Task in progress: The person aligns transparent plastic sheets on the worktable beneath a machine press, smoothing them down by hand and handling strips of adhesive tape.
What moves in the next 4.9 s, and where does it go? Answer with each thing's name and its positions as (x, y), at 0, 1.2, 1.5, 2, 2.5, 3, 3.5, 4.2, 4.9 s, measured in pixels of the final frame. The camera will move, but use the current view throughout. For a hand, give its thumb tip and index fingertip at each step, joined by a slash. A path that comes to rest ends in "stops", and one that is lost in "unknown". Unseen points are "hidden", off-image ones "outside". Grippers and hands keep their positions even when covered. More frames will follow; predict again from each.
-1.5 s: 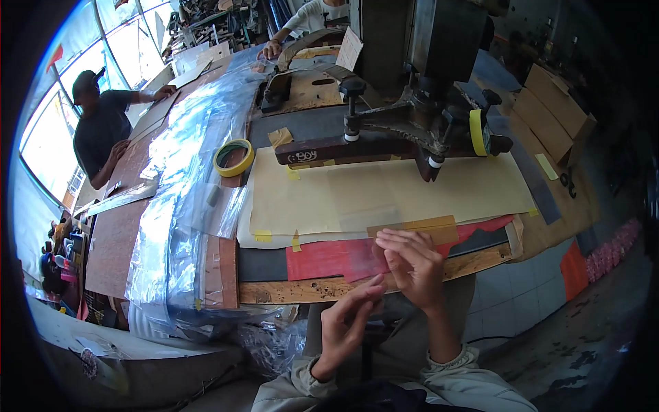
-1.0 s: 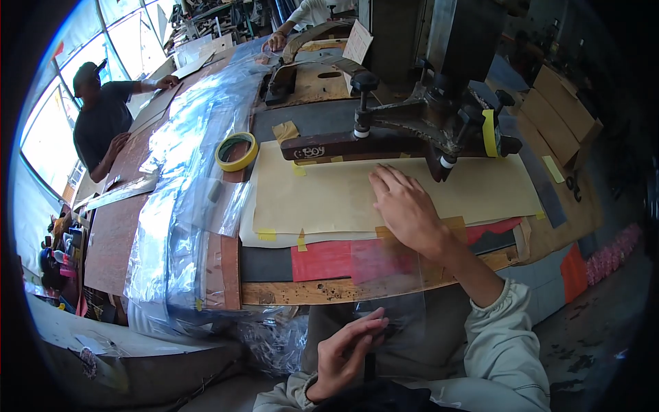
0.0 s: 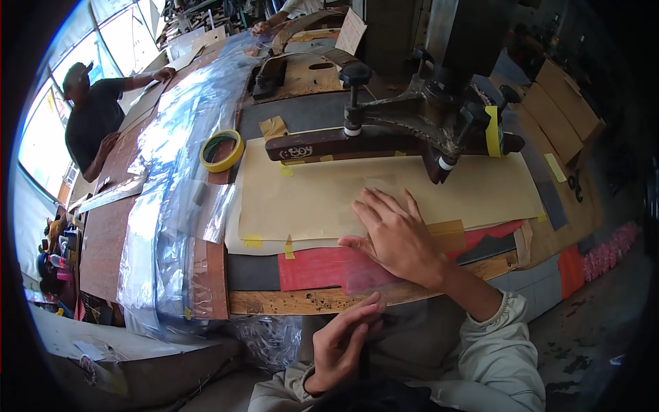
transparent plastic sheet: (371, 263) (371, 250) (371, 250) (371, 248) (372, 248) (373, 245) (373, 242) stops
left hand: (366, 326)/(376, 305) (367, 299)/(383, 279) (367, 299)/(383, 280) (369, 298)/(383, 281) (369, 297)/(383, 280) (368, 296)/(381, 279) (375, 304)/(381, 277) (364, 284)/(372, 253) (363, 276)/(365, 248)
right hand: (342, 242)/(362, 203) (344, 216)/(363, 181) (345, 217)/(363, 181) (346, 218)/(362, 182) (345, 216)/(361, 181) (345, 216)/(360, 180) (341, 210)/(359, 174) (345, 211)/(363, 180) (343, 206)/(363, 175)

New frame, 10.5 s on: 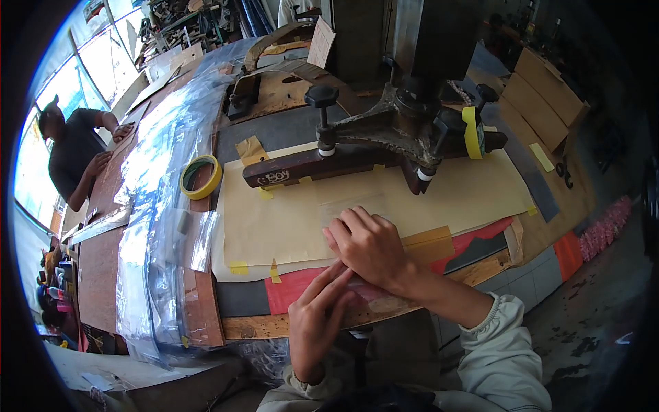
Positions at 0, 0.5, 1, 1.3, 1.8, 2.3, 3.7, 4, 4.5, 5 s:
transparent plastic sheet: (360, 252) (355, 272) (371, 291) (376, 312) (391, 327) (390, 321) (392, 341) (378, 303) (362, 310) (365, 302)
left hand: (347, 295)/(348, 268) (343, 295)/(341, 266) (337, 310)/(334, 284) (360, 369)/(352, 342) (379, 356)/(356, 273) (343, 302)/(365, 268) (399, 381)/(389, 346) (389, 344)/(369, 311) (364, 337)/(331, 298) (365, 329)/(356, 288)
right hand: (331, 232)/(342, 233) (345, 252)/(350, 244) (408, 303)/(400, 294) (410, 338)/(403, 309) (431, 378)/(427, 347) (417, 362)/(436, 319) (429, 311)/(432, 309) (403, 229)/(410, 222) (355, 292)/(377, 253) (347, 266)/(365, 230)

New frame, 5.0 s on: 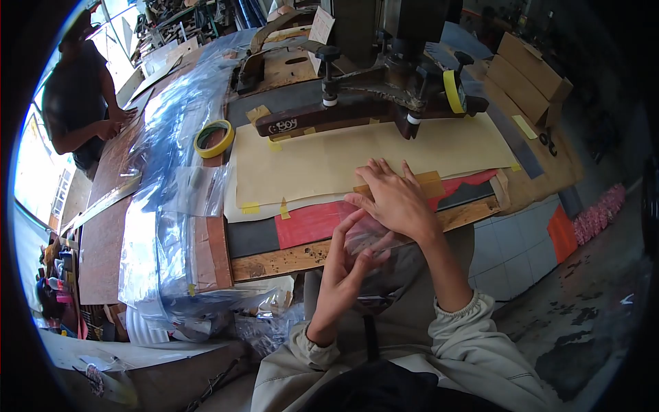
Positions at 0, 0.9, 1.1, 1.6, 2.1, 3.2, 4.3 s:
transparent plastic sheet: (369, 229) (363, 209) stops
left hand: (371, 249)/(360, 210) (353, 224)/(354, 194) (355, 223)/(358, 195) unknown
right hand: (351, 197)/(365, 169) (346, 178)/(357, 148) stops

